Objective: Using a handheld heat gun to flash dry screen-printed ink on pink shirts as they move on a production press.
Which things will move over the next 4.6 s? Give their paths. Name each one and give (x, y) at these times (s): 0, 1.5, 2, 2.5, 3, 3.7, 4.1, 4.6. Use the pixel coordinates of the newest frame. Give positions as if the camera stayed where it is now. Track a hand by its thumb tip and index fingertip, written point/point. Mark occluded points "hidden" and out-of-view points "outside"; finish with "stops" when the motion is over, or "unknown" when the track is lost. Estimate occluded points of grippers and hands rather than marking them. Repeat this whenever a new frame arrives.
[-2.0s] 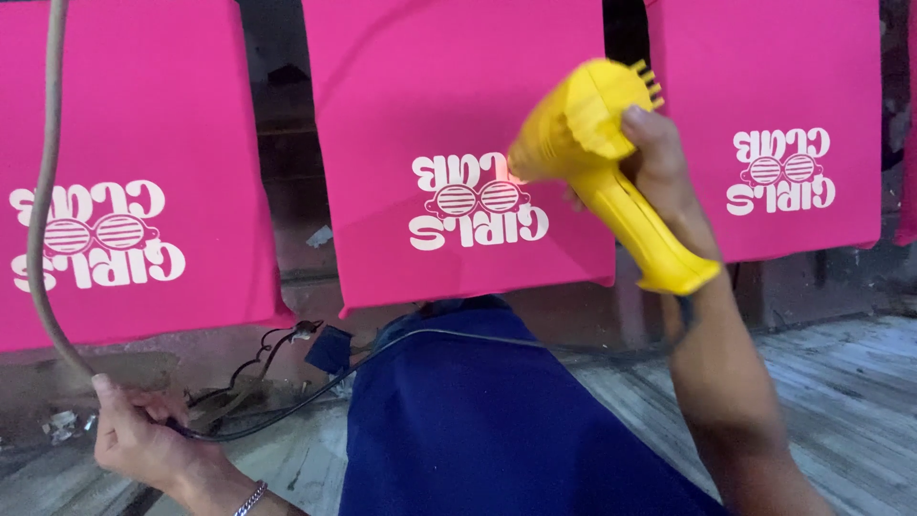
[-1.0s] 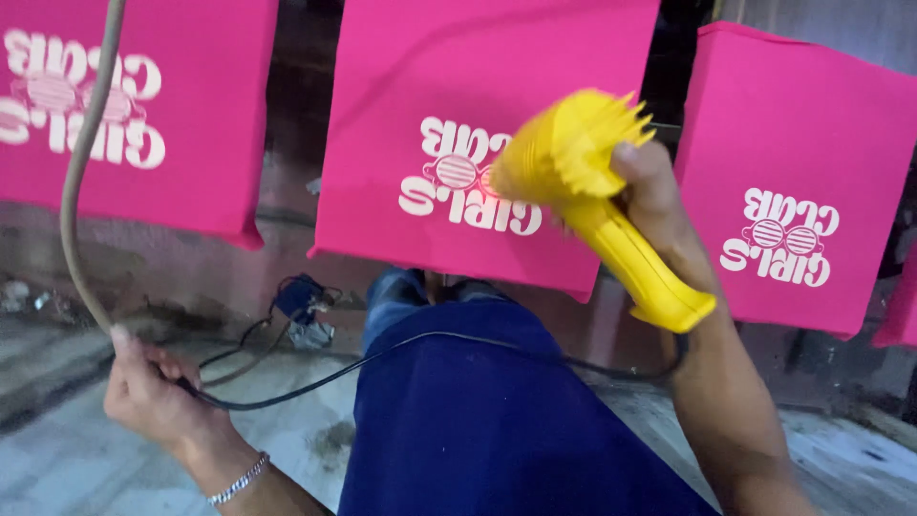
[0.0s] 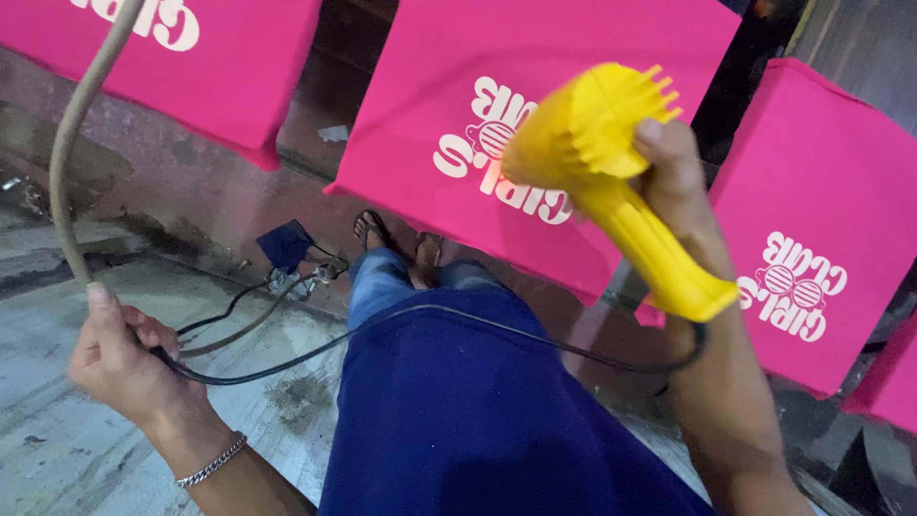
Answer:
yellow heat gun: (608, 172) (517, 131) (535, 182) (540, 151) (591, 208) (595, 232) (620, 211) (662, 249)
beige and black power cord: (90, 284) (77, 315) (91, 302) (89, 300) (101, 271) (106, 262) (99, 251) (97, 238)
left hand: (95, 293)/(141, 323) (82, 321)/(136, 343) (99, 312)/(141, 337) (95, 307)/(145, 337) (105, 280)/(148, 314) (110, 270)/(154, 303) (107, 258)/(146, 294) (103, 246)/(145, 283)
right hand: (639, 129)/(601, 145) (515, 78)/(505, 104) (531, 140)/(508, 145) (542, 103)/(525, 121) (596, 168)/(558, 204) (604, 192)/(571, 206) (651, 167)/(595, 180) (693, 202)/(635, 204)

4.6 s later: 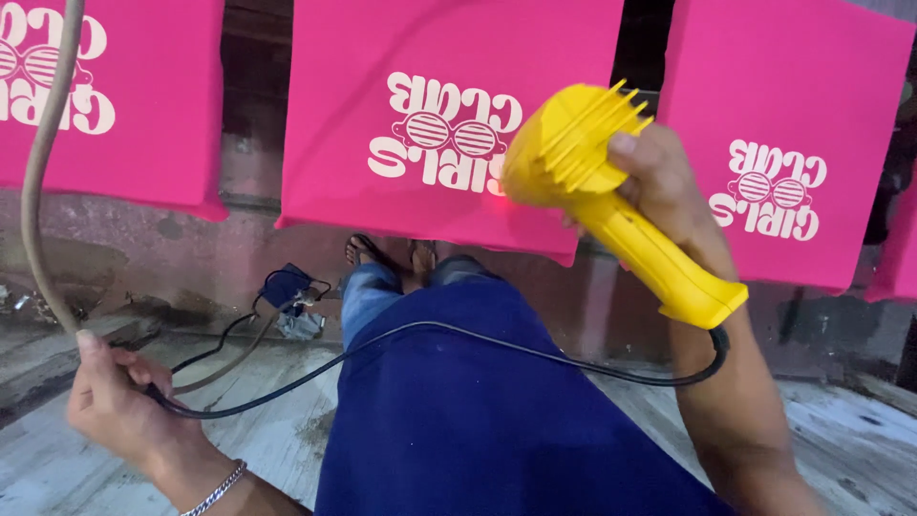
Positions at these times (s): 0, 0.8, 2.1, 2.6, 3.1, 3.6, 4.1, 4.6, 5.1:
yellow heat gun: (599, 192) (586, 212) outside outside outside outside outside outside outside
beige and black power cord: (77, 333) (68, 322) outside outside outside outside outside outside outside
left hand: (85, 338)/(136, 363) (73, 325)/(128, 358) outside outside outside outside outside outside outside
right hand: (608, 136)/(565, 156) (602, 167)/(560, 183) outside outside outside outside outside outside outside

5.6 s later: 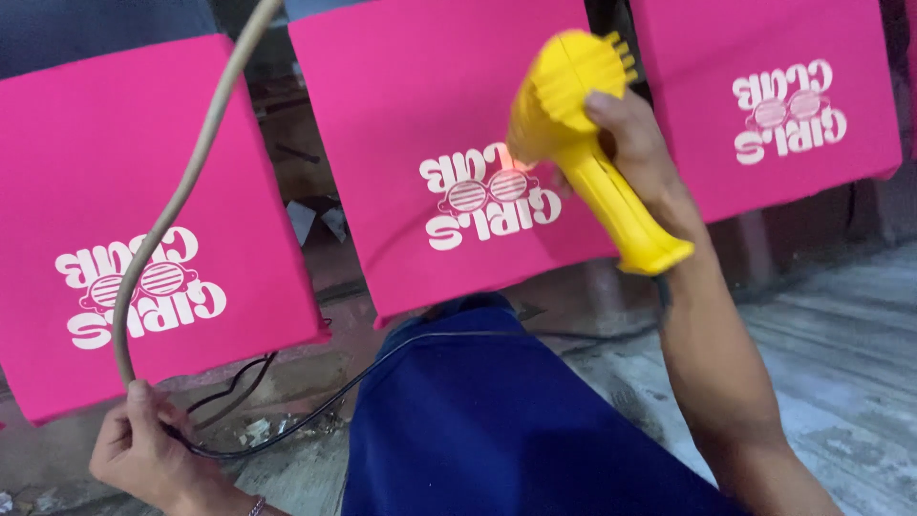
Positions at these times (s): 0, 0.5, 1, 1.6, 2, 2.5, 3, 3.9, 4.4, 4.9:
yellow heat gun: (580, 140) (576, 143) (612, 144) (622, 144) (612, 181) (524, 198) (537, 204) (511, 216) (536, 234) (548, 238)
beige and black power cord: (129, 377) (138, 368) (155, 356) (132, 350) (145, 355) (149, 364) (150, 383) (170, 384) (162, 402) (205, 375)
left hand: (133, 381)/(165, 414) (144, 373)/(175, 405) (158, 360)/(186, 388) (137, 357)/(169, 391) (151, 358)/(175, 372) (155, 364)/(183, 405) (157, 382)/(183, 400) (178, 383)/(198, 402) (166, 398)/(195, 421) (209, 382)/(228, 401)
right hand: (583, 99)/(552, 99) (586, 101)/(544, 111) (621, 92)/(581, 105) (631, 101)/(591, 112) (616, 144)/(577, 153) (526, 175)/(496, 186) (528, 178)/(507, 194) (509, 188)/(477, 194) (528, 218)/(505, 219) (545, 225)/(510, 198)

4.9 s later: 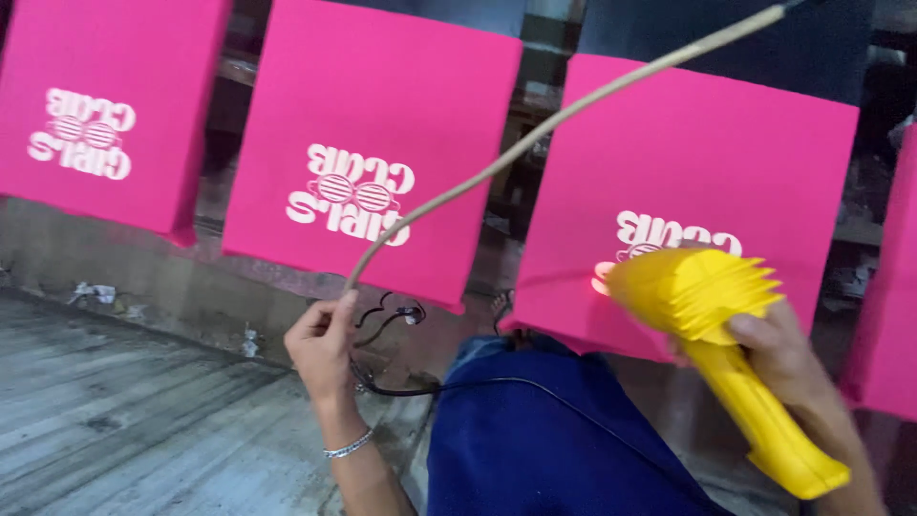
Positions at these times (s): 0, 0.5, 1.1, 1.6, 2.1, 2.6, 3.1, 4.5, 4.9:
yellow heat gun: (714, 337) (745, 349) (762, 329) (769, 345) (822, 359) (837, 353) (875, 386) (844, 329) (656, 265)
beige and black power cord: (350, 287) (351, 286) (323, 277) (316, 264) (317, 248) (315, 245) (320, 234) (479, 317) (262, 305)
left hand: (349, 294)/(353, 317) (354, 293)/(358, 320) (327, 282)/(329, 311) (321, 268)/(322, 308) (319, 252)/(322, 293) (316, 251)/(320, 291) (322, 241)/(325, 271) (480, 321)/(489, 340) (264, 311)/(287, 339)
right hand: (725, 324)/(686, 281) (762, 335)/(714, 329) (790, 314)/(740, 296) (806, 330)/(740, 307) (858, 332)/(787, 317) (881, 330)/(795, 307) outside/(835, 343) (875, 293)/(828, 255) (663, 242)/(644, 249)

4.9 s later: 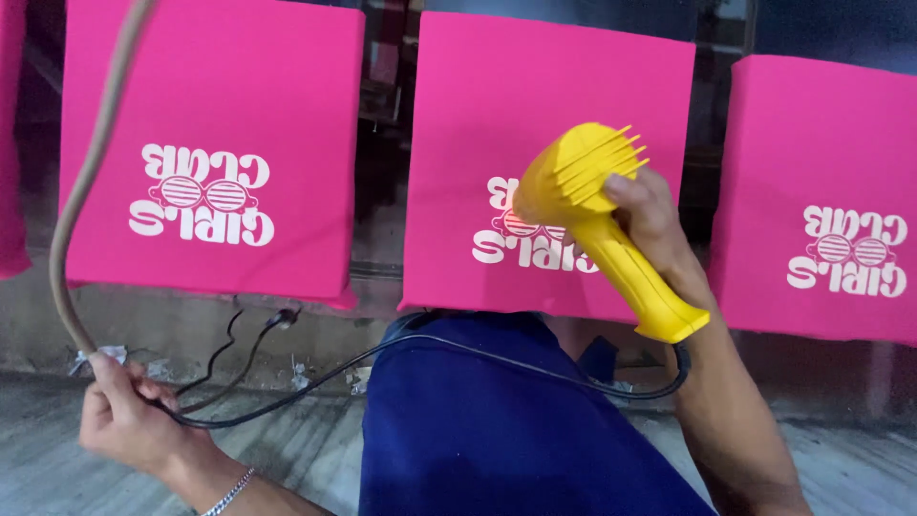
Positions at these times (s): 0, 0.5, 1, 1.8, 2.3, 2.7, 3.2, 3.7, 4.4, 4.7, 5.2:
yellow heat gun: (599, 212) (446, 183) (446, 199) (528, 188) (580, 227) (580, 201) (623, 206) (629, 194) (715, 207) (706, 209) (642, 268)
beige and black power cord: (90, 351) outside outside (36, 291) (85, 282) (104, 268) (104, 268) (149, 251) (196, 240) (191, 243) (165, 255)
left hand: (97, 358)/(141, 389) outside/(30, 352) (1, 308)/(34, 336) (37, 301)/(71, 339) (85, 288)/(114, 324) (110, 275)/(128, 317) (108, 276)/(130, 319) (151, 258)/(173, 291) (196, 250)/(215, 281) (192, 250)/(209, 283) (166, 261)/(182, 294)
right hand: (603, 181)/(582, 196) (451, 146)/(448, 167) (440, 158)/(440, 176) (541, 144)/(534, 163) (603, 181)/(601, 207) (603, 162)/(585, 172) (642, 161)/(618, 168) (664, 150)/(640, 149) (757, 162)/(712, 157) (748, 167)/(704, 167) (662, 233)/(647, 248)

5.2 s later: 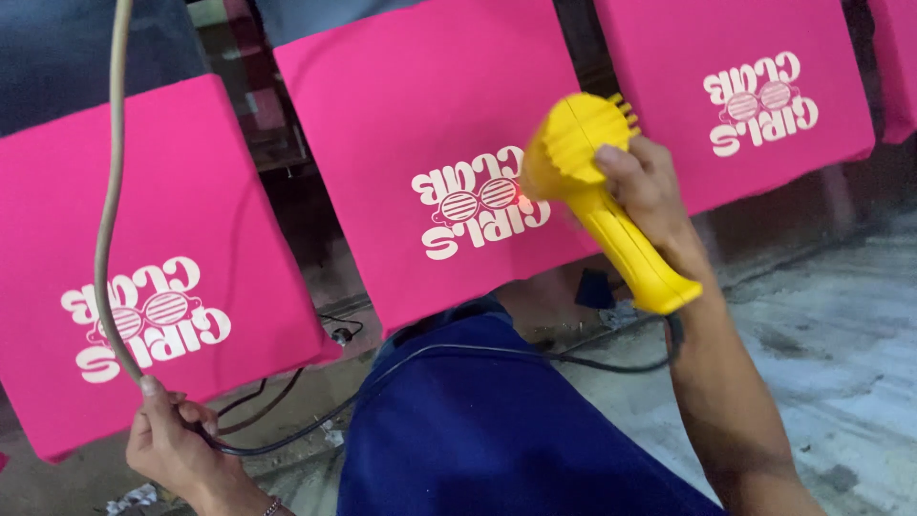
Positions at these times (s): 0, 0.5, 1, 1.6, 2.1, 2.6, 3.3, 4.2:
yellow heat gun: (593, 189) (465, 253) (439, 238) (496, 226) (596, 225) (617, 242) (645, 253) (623, 288)
beige and black power cord: (142, 378) (114, 409) (105, 430) (139, 425) (213, 463) (304, 478) (334, 491) outside
left hand: (147, 383)/(178, 407) (119, 410)/(150, 432) (108, 431)/(143, 453) (142, 426)/(176, 444) (219, 463)/(252, 478) (308, 480)/(338, 488) (338, 492)/(368, 500) outside
right hand: (598, 151)/(590, 169) (465, 229)/(462, 235) (437, 211)/(446, 217) (494, 198)/(483, 196) (592, 197)/(592, 215) (616, 222)/(591, 227) (651, 237)/(619, 230) (621, 275)/(595, 266)

